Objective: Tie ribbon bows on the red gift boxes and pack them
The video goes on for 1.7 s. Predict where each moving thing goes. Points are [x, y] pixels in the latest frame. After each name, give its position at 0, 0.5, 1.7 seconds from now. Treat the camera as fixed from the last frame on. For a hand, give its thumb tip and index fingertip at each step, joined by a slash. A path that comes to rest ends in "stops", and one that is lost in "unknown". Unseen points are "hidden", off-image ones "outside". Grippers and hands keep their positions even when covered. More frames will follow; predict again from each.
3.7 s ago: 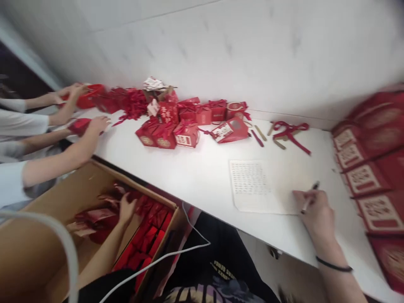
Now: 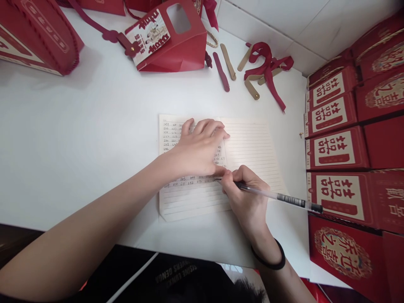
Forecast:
clear pen with black cap: [268, 194] [269, 196] [281, 194]
right hand: [227, 173]/[234, 192] [229, 173]/[239, 192] [238, 174]/[248, 193]

